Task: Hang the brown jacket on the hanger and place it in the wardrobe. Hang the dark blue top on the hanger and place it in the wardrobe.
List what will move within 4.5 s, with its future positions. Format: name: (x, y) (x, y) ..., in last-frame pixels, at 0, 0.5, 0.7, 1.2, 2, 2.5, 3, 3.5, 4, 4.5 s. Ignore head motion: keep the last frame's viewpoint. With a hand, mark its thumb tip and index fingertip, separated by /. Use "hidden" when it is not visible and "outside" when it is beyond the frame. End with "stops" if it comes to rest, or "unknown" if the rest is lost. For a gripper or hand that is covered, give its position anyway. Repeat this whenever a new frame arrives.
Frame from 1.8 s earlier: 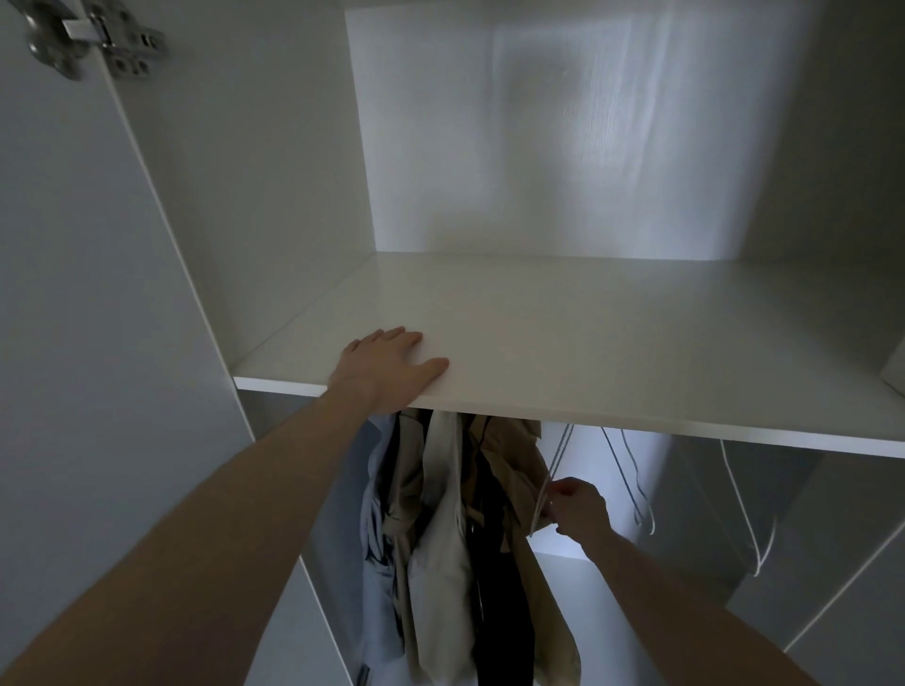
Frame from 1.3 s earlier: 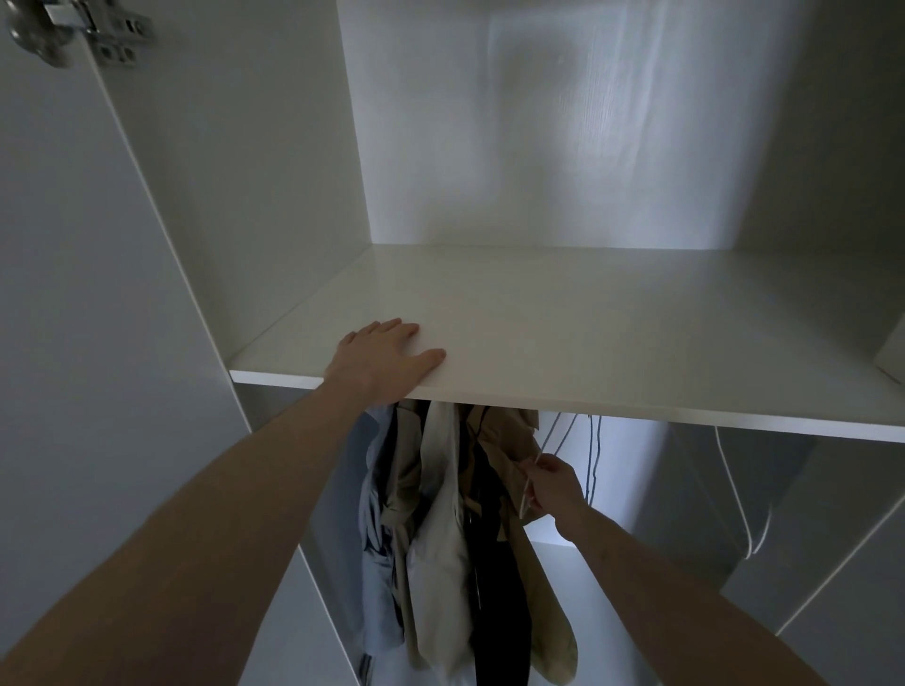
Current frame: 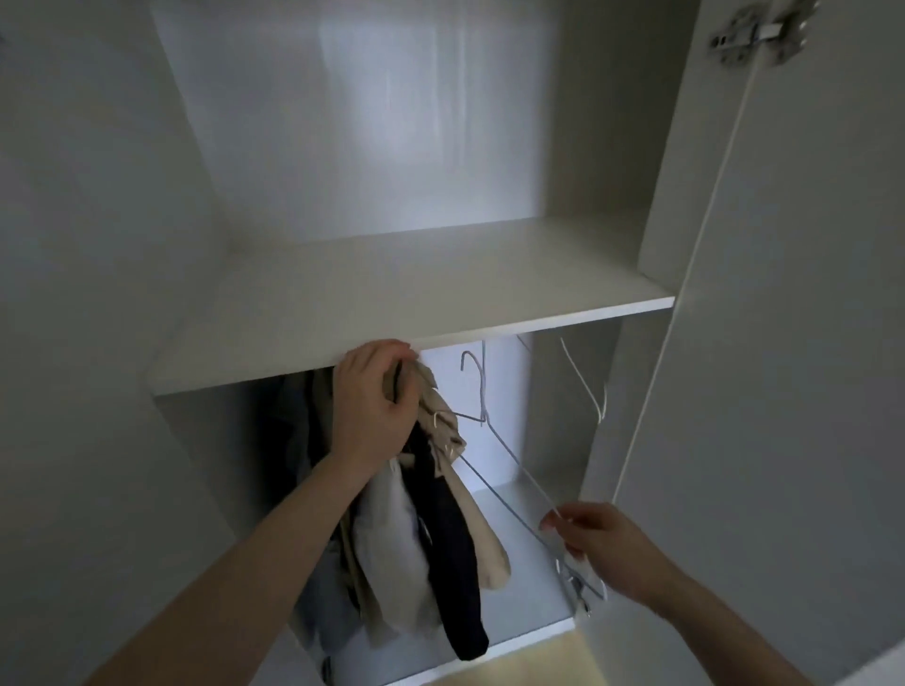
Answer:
white wire hanger: (506, 474) outside outside hidden hidden hidden hidden hidden hidden hidden
left hand: (407, 375)/(414, 359) (580, 612)/(607, 587) outside unknown
right hand: (558, 516)/(542, 530) outside outside unknown

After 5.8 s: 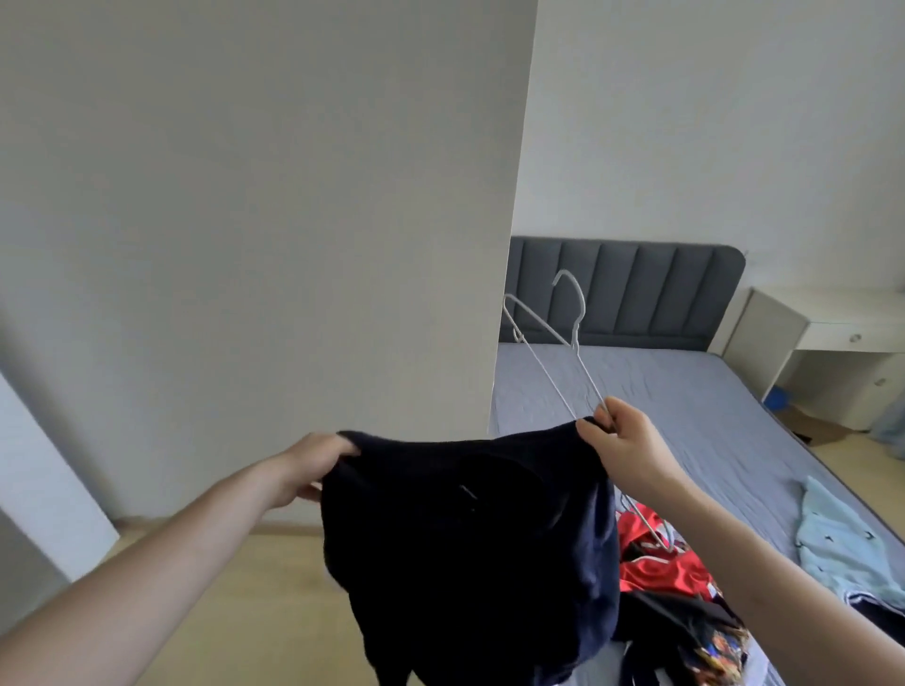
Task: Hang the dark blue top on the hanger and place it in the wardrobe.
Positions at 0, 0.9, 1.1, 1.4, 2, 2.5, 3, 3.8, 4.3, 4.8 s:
white wire hanger: (577, 382) (484, 444) (483, 442) (494, 464) (483, 456) (432, 467) (469, 468) (455, 398) (431, 396) (481, 365)
dark blue velvet top: (474, 552) (386, 536) (358, 558) (319, 578) (297, 520) (333, 552) (398, 547) (362, 503) (434, 525) (487, 508)
left hand: (358, 454)/(366, 466) (401, 423)/(409, 423) (350, 456)/(366, 447) (307, 459)/(317, 457) (311, 398)/(299, 414) (356, 386)/(318, 390) (394, 396)/(405, 392) (360, 330)/(355, 341) (352, 388)/(350, 401) (418, 394)/(421, 417)
right hand: (581, 426)/(613, 431) (463, 473)/(507, 478) (521, 443)/(535, 498) (551, 452)/(554, 495) (543, 448)/(555, 493) (486, 462)/(504, 504) (493, 463)/(519, 517) (484, 566)/(505, 562) (578, 407)/(565, 403) (563, 486)/(523, 465)

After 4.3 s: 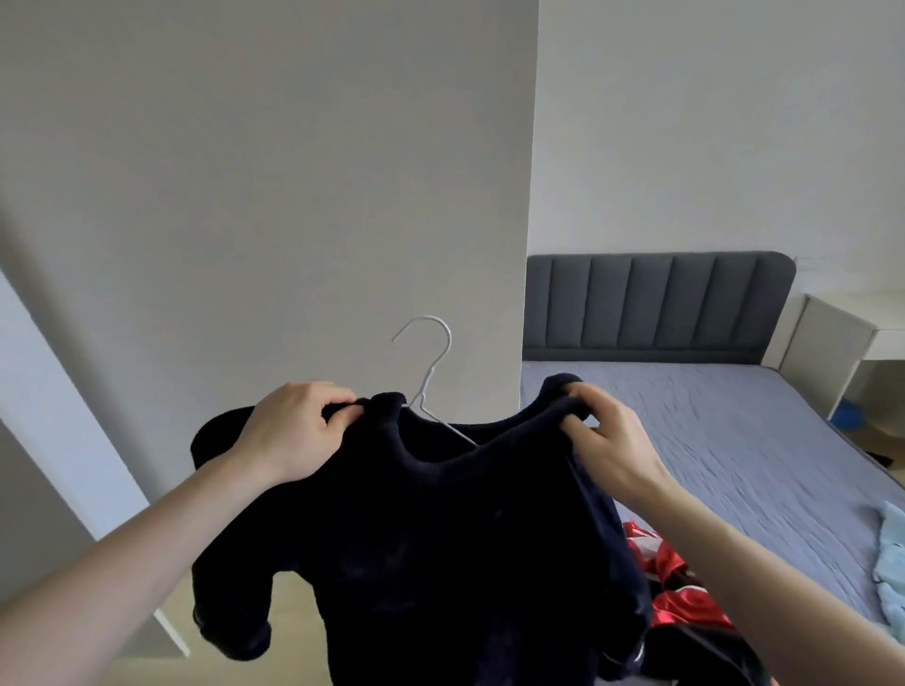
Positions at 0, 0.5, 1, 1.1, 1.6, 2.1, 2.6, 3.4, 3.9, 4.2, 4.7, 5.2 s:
white wire hanger: (428, 410) (473, 379) (387, 390) (358, 398) (147, 479) outside outside outside outside outside outside outside
dark blue velvet top: (445, 537) (521, 518) (452, 526) (423, 540) (221, 633) outside outside outside outside outside outside outside
left hand: (357, 403)/(356, 415) (417, 408)/(420, 430) (314, 440)/(316, 469) (278, 446)/(289, 465) (9, 548)/(23, 576) outside outside outside outside outside outside outside
right hand: (571, 419)/(557, 415) (553, 496)/(512, 474) (545, 399)/(531, 367) (503, 394)/(494, 347) (312, 435)/(316, 436) outside outside outside outside outside outside outside

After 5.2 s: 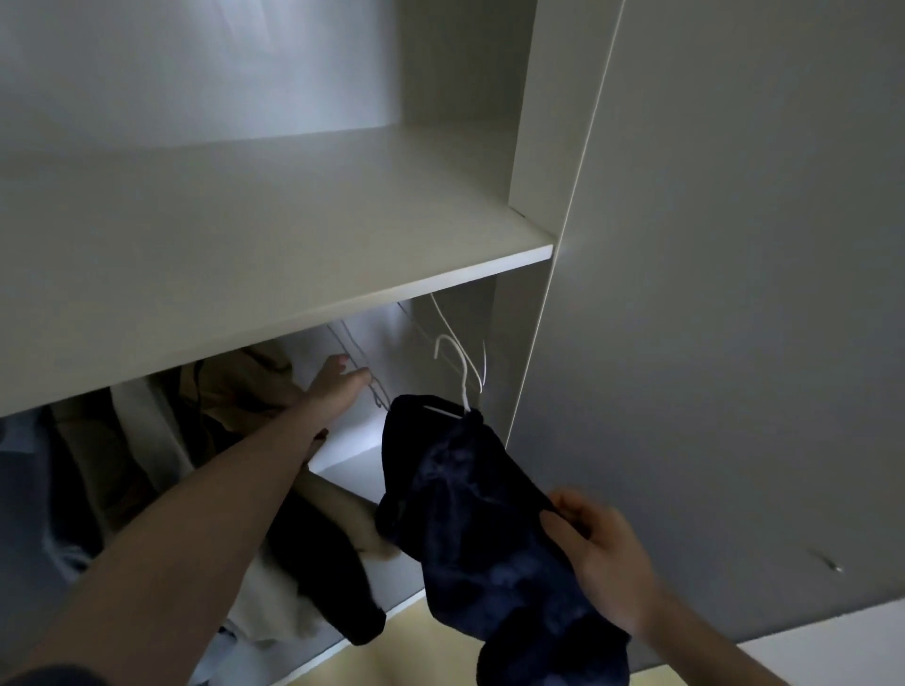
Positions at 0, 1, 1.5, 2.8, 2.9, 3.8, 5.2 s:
white wire hanger: (465, 396) (479, 393) (468, 397) (274, 329) (269, 324) hidden hidden
dark blue velvet top: (495, 545) (497, 520) (494, 544) (315, 547) (318, 526) (320, 500) (320, 479)
white wire hanger: (356, 361) (409, 341) (432, 339) (387, 360) (387, 360) (387, 360) (366, 345)
white wire hanger: (417, 325) (435, 345) (440, 363) (399, 355) stops
left hand: (371, 375)/(349, 355) (424, 352)/(420, 343) (434, 351)/(434, 353) (223, 520)/(223, 481) (227, 513)/(227, 477) (241, 496)/(239, 462) (360, 404)/(359, 375)
right hand: (540, 516)/(553, 543) (550, 514)/(559, 534) (542, 522)/(555, 547) (321, 397)/(321, 415) (315, 391)/(315, 406) (296, 382)/(297, 392) (454, 451)/(451, 431)

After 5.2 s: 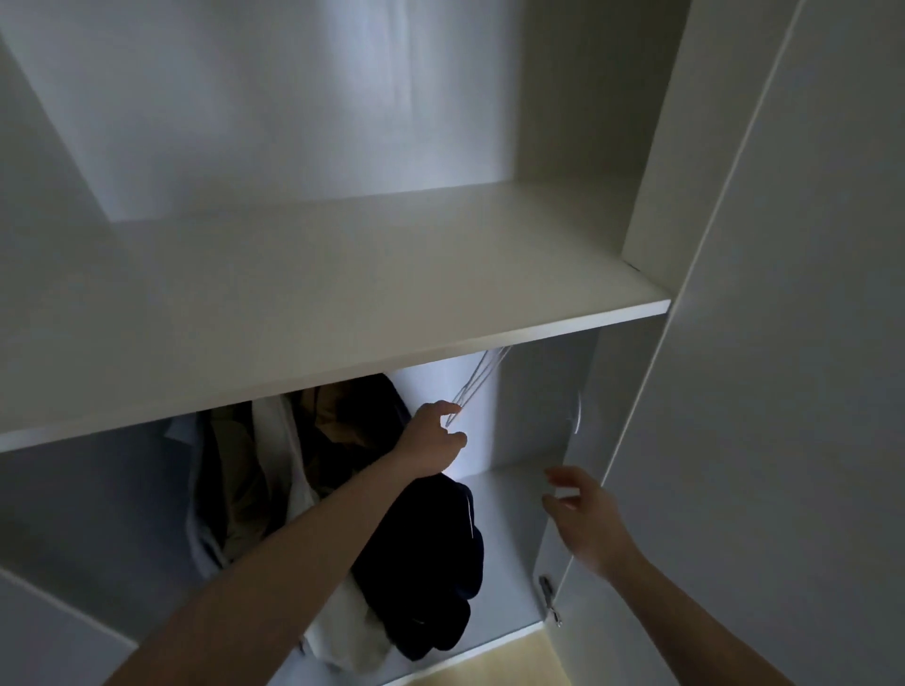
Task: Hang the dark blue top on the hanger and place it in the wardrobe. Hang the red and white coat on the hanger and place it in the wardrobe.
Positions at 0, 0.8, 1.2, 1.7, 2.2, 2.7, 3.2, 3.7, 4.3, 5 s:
white wire hanger: (474, 382) (509, 400) (496, 401) (456, 425) (476, 504) outside outside hidden hidden hidden
white wire hanger: (491, 371) (512, 411) (523, 390) (531, 379) (560, 391) (560, 391) hidden hidden hidden hidden
left hand: (460, 437)/(460, 409) (515, 402)/(509, 394) (502, 405)/(501, 400) (472, 433)/(464, 427) (464, 559)/(470, 555) (526, 677)/outside outside unknown
right hand: (548, 498)/(546, 477) (557, 466)/(553, 447) (505, 423)/(527, 407) (514, 418)/(539, 393) (574, 542)/(580, 510) outside outside unknown

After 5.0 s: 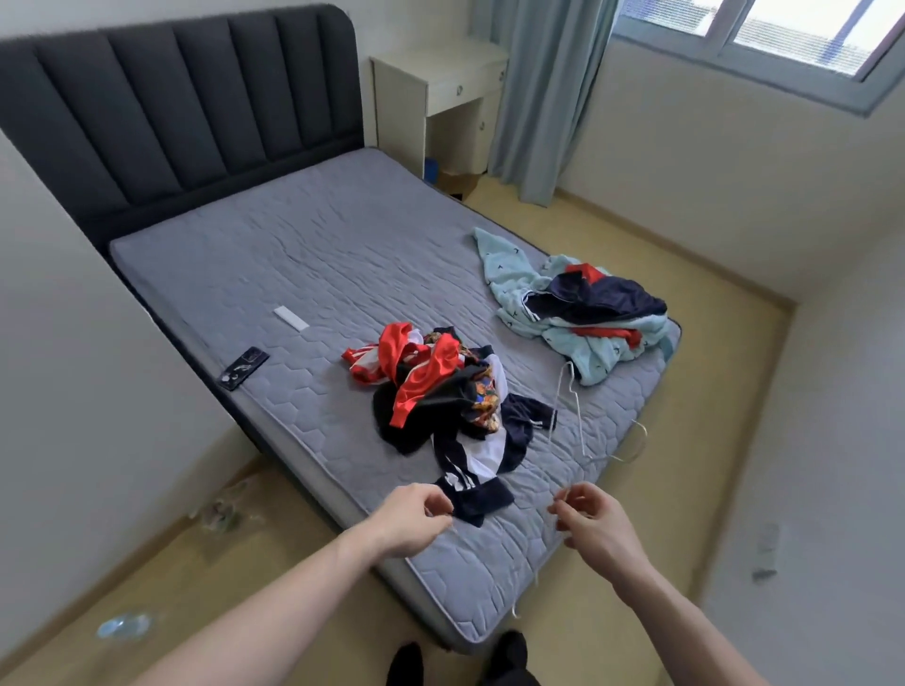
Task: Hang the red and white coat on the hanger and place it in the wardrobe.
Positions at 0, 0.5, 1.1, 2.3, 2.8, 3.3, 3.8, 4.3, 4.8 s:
white wire hanger: (568, 460) (544, 378) (510, 378) (483, 371) (430, 497) (360, 480) (242, 602) (384, 505) outside
red and white coat: (406, 365) (406, 365) (411, 360) (376, 370) (344, 466) (303, 632) (360, 655) outside outside
left hand: (449, 519)/(450, 513) (414, 408)/(412, 408) (429, 387)/(434, 384) (357, 265)/(366, 254) (226, 432)/(279, 397) outside outside outside outside
right hand: (558, 506)/(556, 509) (550, 391)/(540, 393) (519, 401)/(511, 398) (476, 418)/(486, 391) (403, 554)/(423, 518) (366, 530)/(407, 520) (246, 642)/(304, 626) (349, 554)/(393, 534) outside

